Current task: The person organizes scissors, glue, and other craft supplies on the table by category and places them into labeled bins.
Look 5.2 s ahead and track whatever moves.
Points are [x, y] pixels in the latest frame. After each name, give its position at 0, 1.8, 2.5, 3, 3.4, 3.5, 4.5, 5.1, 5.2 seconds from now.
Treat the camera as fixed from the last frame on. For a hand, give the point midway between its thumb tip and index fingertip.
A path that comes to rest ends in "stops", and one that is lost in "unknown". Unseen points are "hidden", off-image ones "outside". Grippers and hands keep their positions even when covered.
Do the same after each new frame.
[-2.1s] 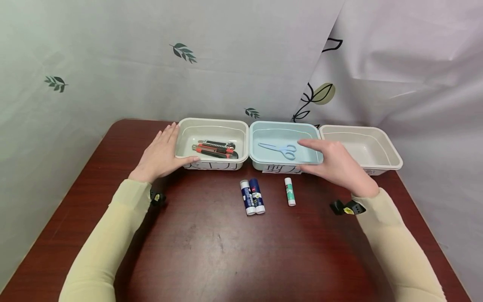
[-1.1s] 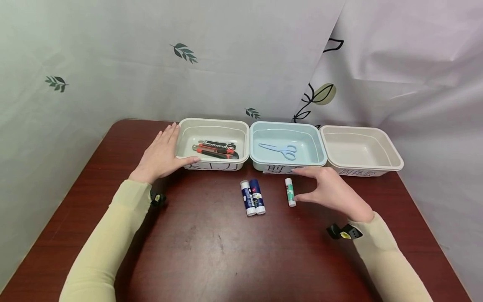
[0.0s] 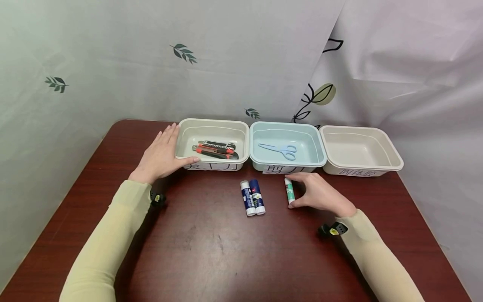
small green and white glue stick: [290, 191] [300, 182] [321, 164] [331, 160] [341, 152] [342, 151] [335, 156] stops
right hand: [285, 192] [296, 183] [317, 164] [327, 160] [337, 153] [338, 152] [345, 143] [329, 141] [325, 142]

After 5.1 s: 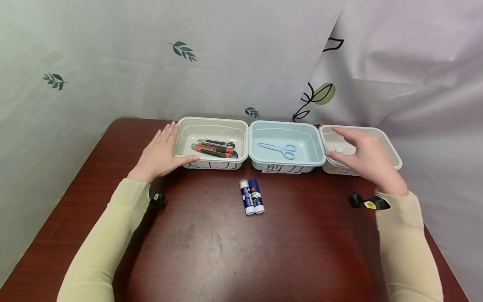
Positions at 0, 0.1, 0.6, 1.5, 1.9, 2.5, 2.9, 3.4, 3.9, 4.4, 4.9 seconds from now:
right hand: [328, 141] [325, 142] [306, 151] [269, 175] [259, 186] [250, 197] stops

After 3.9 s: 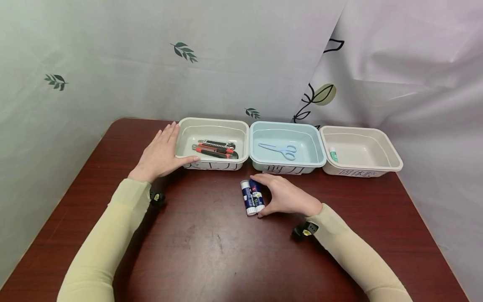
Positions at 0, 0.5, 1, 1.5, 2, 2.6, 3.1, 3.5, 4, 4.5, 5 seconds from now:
blue glue stick with dark blue cap: [257, 195] [259, 193] [261, 191] [264, 190] [275, 184] [311, 159] [337, 145] [348, 141] [369, 157] stops

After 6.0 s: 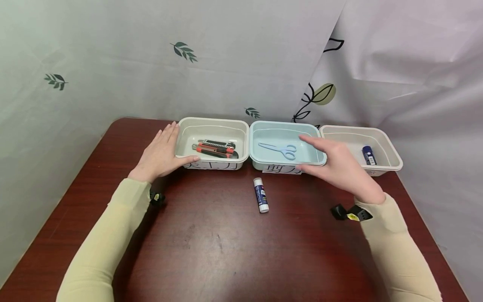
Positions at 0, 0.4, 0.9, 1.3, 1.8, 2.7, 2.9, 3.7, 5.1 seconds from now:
blue glue stick with white ends: [261, 195] [261, 195] [261, 195] [261, 195] [261, 196] [261, 196] [262, 196] [261, 194] [289, 176]
right hand: [298, 153] [276, 167] [261, 182] [256, 190] [254, 195] unknown

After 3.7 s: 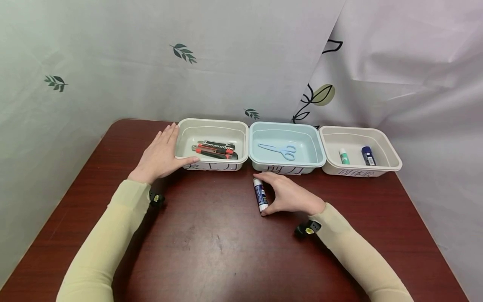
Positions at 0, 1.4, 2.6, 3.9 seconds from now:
blue glue stick with white ends: [260, 195] [289, 176] [339, 147] [338, 154]
right hand: [255, 194] [284, 176] [337, 146] [347, 138]

